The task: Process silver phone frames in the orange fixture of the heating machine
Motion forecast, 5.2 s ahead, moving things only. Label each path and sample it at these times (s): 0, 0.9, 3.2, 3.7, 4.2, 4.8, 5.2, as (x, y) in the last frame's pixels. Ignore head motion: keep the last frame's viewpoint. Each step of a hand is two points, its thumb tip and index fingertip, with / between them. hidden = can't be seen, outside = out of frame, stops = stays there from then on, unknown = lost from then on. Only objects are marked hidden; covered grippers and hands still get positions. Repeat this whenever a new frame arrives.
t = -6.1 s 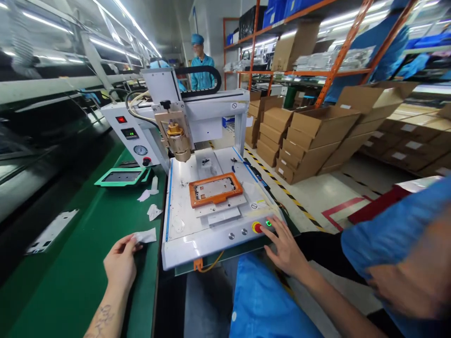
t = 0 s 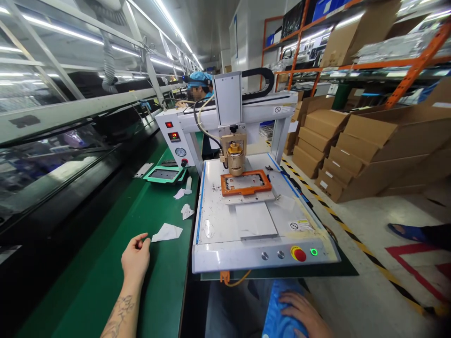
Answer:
silver phone frame: (245, 182) (245, 182) (245, 182) (245, 182) (245, 182) (245, 182) (245, 197)
orange fixture lid: (245, 183) (245, 183) (245, 183) (245, 183) (243, 180) (241, 176) (243, 172)
left hand: (147, 239)/(146, 236) (148, 238)/(146, 234) (165, 237)/(160, 241) (157, 236)/(151, 239) (156, 234)/(152, 237) stops

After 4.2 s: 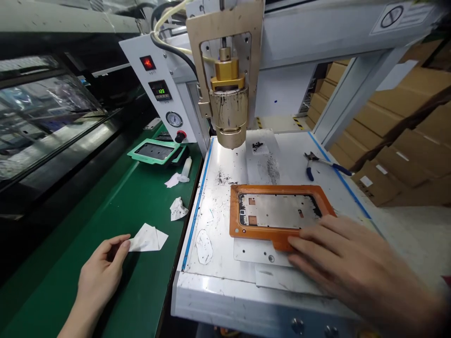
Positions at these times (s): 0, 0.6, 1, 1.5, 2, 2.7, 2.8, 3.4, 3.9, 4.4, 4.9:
silver phone frame: (279, 211) (279, 211) (276, 210) (285, 207) (43, 334) outside outside outside outside outside outside
orange fixture lid: (281, 201) (273, 171) (279, 166) (279, 166) hidden hidden hidden hidden hidden hidden hidden
left hand: (128, 241)/(127, 238) (130, 239)/(130, 237) (131, 240)/(131, 236) (99, 254)/(108, 249) unknown

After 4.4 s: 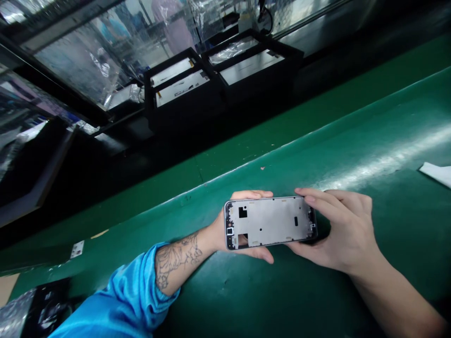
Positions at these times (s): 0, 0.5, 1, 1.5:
silver phone frame: (270, 222) (267, 220) (265, 222) (264, 236)
left hand: (270, 272)/(258, 199) (269, 272)/(256, 197) (269, 275)/(256, 197) (277, 282)/(269, 210)
right hand: (286, 227)/(304, 200) (284, 229)/(295, 187) (284, 237)/(291, 197) (284, 226)/(285, 193)

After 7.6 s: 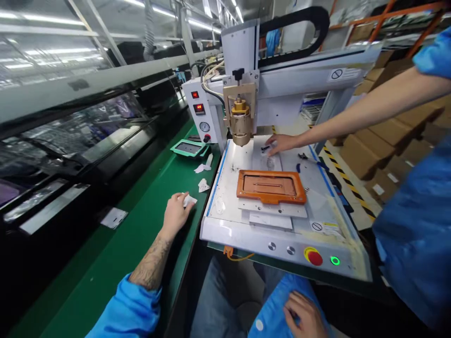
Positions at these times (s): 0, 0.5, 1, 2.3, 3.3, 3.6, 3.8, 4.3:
white wiping cloth: (190, 200) (243, 176) (241, 173) (245, 173) (242, 177) (244, 176) (246, 172) (249, 175)
left hand: (192, 203)/(190, 198) (247, 178)/(241, 180) (245, 168)/(241, 170) (237, 173)/(243, 174) (243, 172)/(241, 174) (244, 178)/(241, 176) (245, 173)/(241, 174) (247, 175)/(245, 174)
right hand: (284, 303)/(289, 317) (277, 197)/(271, 199) (258, 198)/(254, 197) (255, 207)/(255, 196) stops

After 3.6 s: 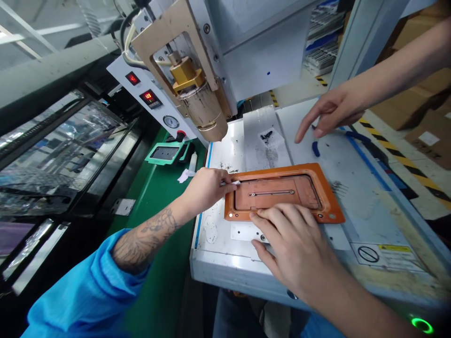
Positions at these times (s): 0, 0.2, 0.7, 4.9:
white wiping cloth: (235, 183) (237, 175) (241, 180) (152, 255)
left hand: (235, 186)/(230, 184) (236, 177)/(231, 179) (238, 180)/(235, 181) (154, 244)/(159, 235)

